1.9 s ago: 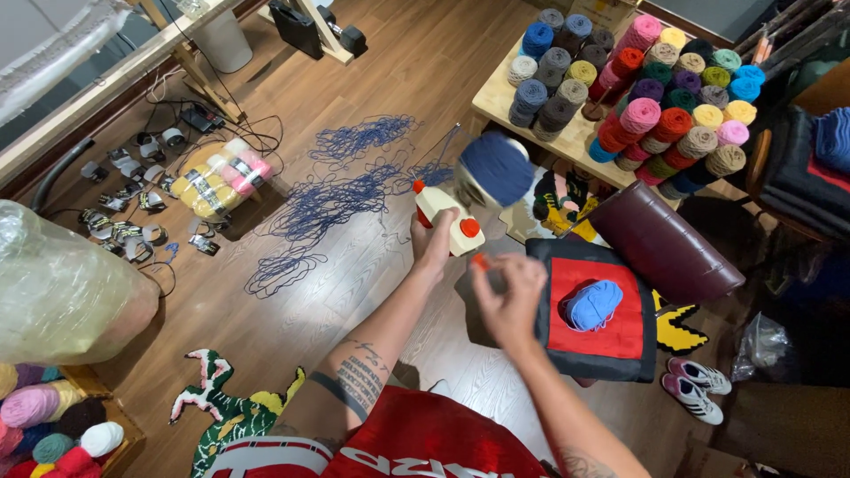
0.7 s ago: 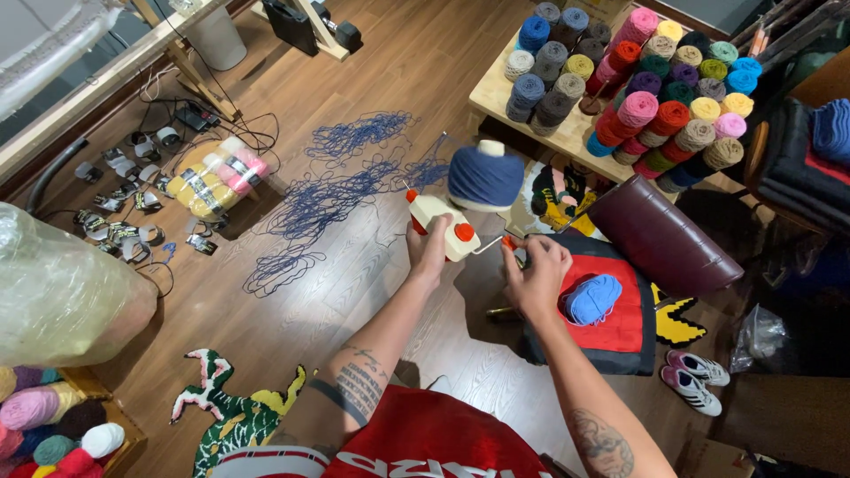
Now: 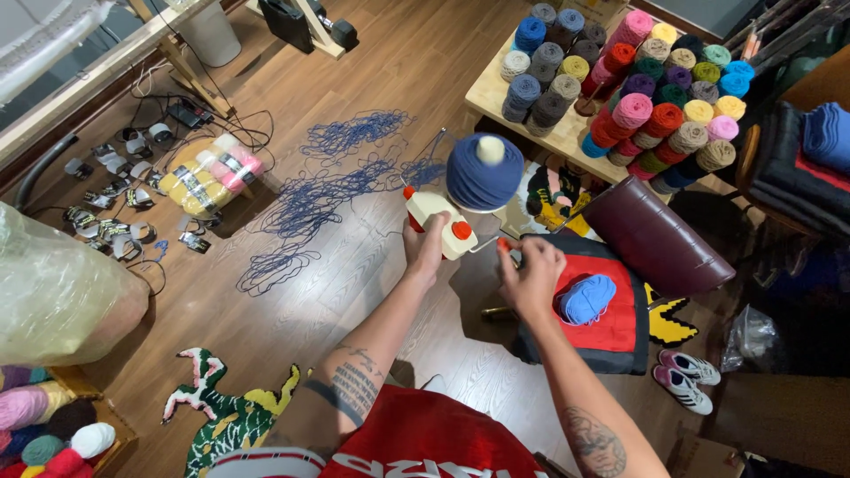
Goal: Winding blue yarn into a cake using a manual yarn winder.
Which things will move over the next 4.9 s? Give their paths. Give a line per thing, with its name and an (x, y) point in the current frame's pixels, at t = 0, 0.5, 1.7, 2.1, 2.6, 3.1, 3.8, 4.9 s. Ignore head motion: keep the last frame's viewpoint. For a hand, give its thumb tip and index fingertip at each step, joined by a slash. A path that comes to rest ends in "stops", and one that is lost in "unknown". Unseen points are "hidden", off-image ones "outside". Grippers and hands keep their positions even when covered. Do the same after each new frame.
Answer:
cream and red manual yarn winder: (442, 218) (444, 218) (438, 219) (435, 224) (436, 225) (439, 228) (443, 233) (425, 215)
navy blue yarn cake: (483, 173) (485, 170) (483, 176) (472, 176) (473, 176) (477, 184) (484, 192) (463, 168)
left hand: (460, 210)/(435, 212) (464, 210)/(439, 209) (452, 212)/(430, 214) (450, 215)/(431, 218) (454, 217)/(431, 219) (455, 223)/(434, 225) (460, 227)/(439, 229) (437, 202)/(416, 200)
right hand: (500, 250)/(510, 250) (450, 286)/(461, 283) (477, 264)/(489, 266) (462, 284)/(471, 282) (442, 293)/(455, 293) (495, 260)/(506, 258) (497, 261)/(508, 260) (427, 285)/(438, 283)

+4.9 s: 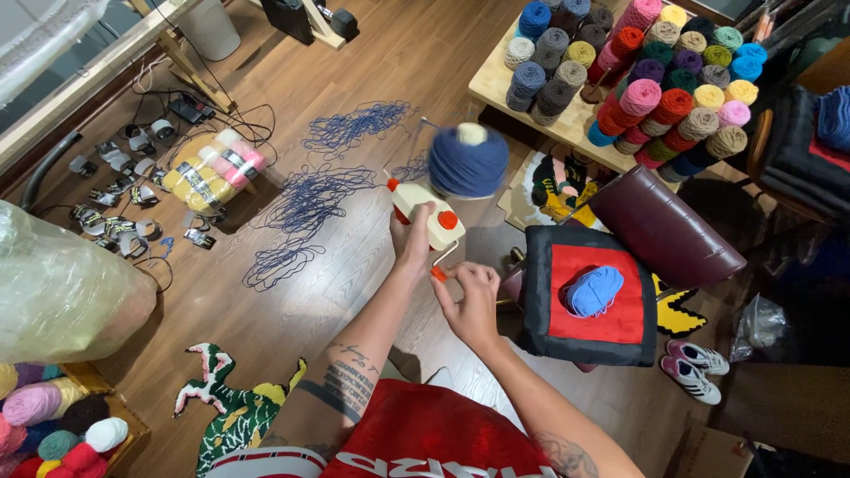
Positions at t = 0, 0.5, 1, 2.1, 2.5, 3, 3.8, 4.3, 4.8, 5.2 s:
navy blue yarn cake: (467, 162) (481, 167) (464, 164) (485, 160) (476, 167) (483, 166) (474, 168) (489, 161) (469, 163) (471, 164)
left hand: (441, 197)/(420, 196) (451, 206)/(429, 205) (447, 209)/(427, 207) (458, 201)/(434, 204) (452, 205)/(431, 207) (457, 206)/(436, 208) (450, 211)/(429, 213) (451, 202)/(429, 203) (436, 203)/(416, 209) (441, 203)/(421, 207)
right hand: (432, 281)/(443, 280) (482, 253)/(495, 253) (484, 251)/(495, 250) (444, 283)/(461, 282) (497, 242)/(510, 240) (465, 277)/(477, 274) (482, 259)/(490, 258) (438, 279)/(453, 276) (468, 252)/(481, 253) (467, 262)/(475, 259)

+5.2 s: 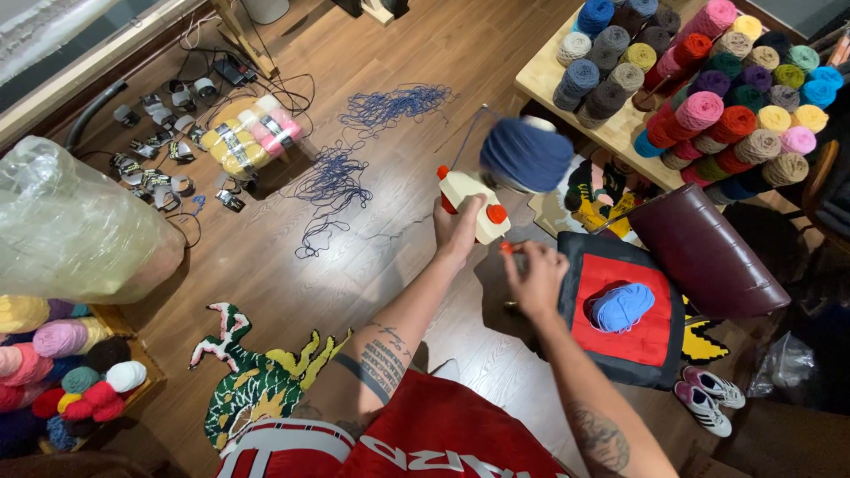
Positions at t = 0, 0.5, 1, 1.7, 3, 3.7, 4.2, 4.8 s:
right hand: (504, 256)/(513, 254) (469, 268)/(485, 267) (521, 242)/(537, 243) (522, 240)/(536, 241) (523, 239)/(534, 237) (529, 237)/(542, 238) (492, 262)/(503, 259) (472, 270)/(487, 267)

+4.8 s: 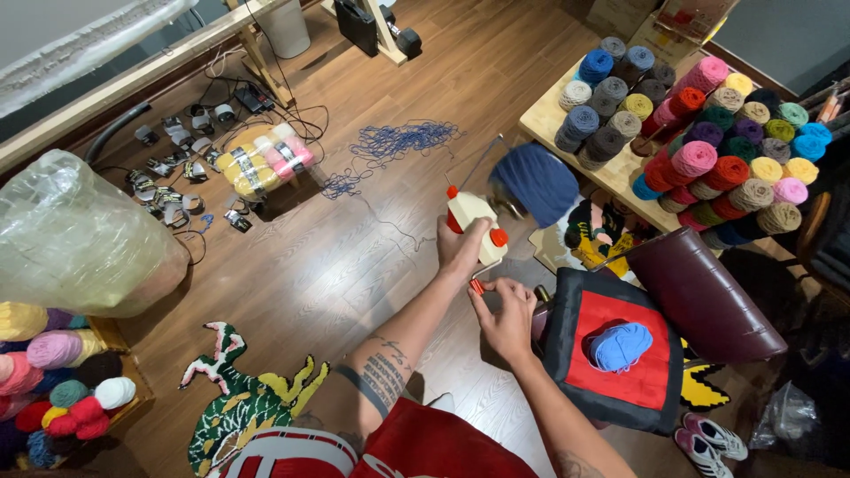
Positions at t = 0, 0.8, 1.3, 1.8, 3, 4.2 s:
navy blue yarn cake: (537, 183) (533, 183) (520, 183) (516, 192) stops
right hand: (470, 294)/(484, 292) (474, 292)/(486, 291) (481, 286)/(494, 286) (523, 264)/(535, 265) (509, 278)/(518, 278) (463, 300)/(477, 300)

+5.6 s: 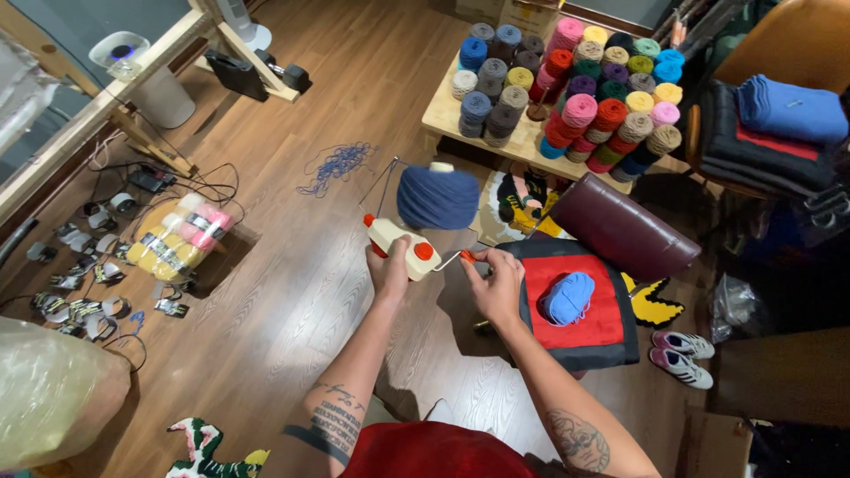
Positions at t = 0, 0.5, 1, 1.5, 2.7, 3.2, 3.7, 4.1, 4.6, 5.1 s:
cream and red manual yarn winder: (404, 244) (400, 240) (405, 243) (403, 242) (388, 242) (390, 253) (392, 252) (385, 252) (337, 223) (300, 205)
navy blue yarn cake: (438, 198) (435, 192) (440, 191) (431, 186) (430, 196) (426, 205) (428, 202) (416, 202) (366, 175) (311, 132)
left hand: (417, 235)/(395, 240) (415, 230)/(393, 238) (419, 232)/(396, 237) (418, 233)/(397, 238) (401, 239)/(378, 244) (402, 248)/(382, 254) (398, 247)/(378, 254) (392, 245)/(372, 251) (339, 215)/(325, 223) (285, 185)/(309, 195)
right hand: (462, 262)/(473, 261) (410, 308)/(422, 302) (465, 261)/(477, 259) (420, 304)/(431, 298) (422, 294)/(435, 293) (447, 276)/(460, 274) (401, 315)/(415, 311) (444, 275)/(457, 272) (351, 286)/(366, 281) (298, 248)/(317, 217)

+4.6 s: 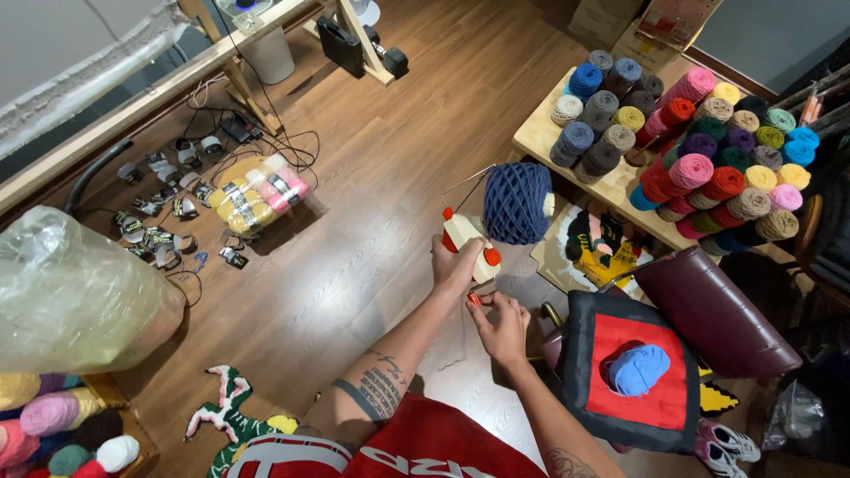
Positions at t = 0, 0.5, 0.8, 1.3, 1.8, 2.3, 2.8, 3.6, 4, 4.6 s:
cream and red manual yarn winder: (471, 243) (443, 217) (388, 190) (354, 196) (404, 234) (443, 242) (405, 285) (516, 362) (503, 370) (503, 372)
navy blue yarn cake: (517, 203) (476, 147) (386, 111) (333, 124) (420, 167) (485, 196) (457, 289) (568, 424) stops
left hand: (489, 242)/(462, 240) (436, 194)/(452, 207) (377, 159)/(420, 177) (334, 176)/(378, 186) (392, 204)/(413, 202) (446, 219)/(450, 214) (436, 268)/(457, 244) (492, 385)/(525, 332) (437, 280)/(447, 278) (438, 243)/(442, 234)
right hand: (465, 307)/(479, 306) (422, 255)/(443, 226) (462, 234)/(456, 240) (498, 214)/(496, 218) (461, 245)/(463, 229) (477, 253)/(476, 232) (481, 259)/(470, 256) (453, 267)/(436, 265) (451, 258)/(444, 232) (449, 248)/(443, 237)

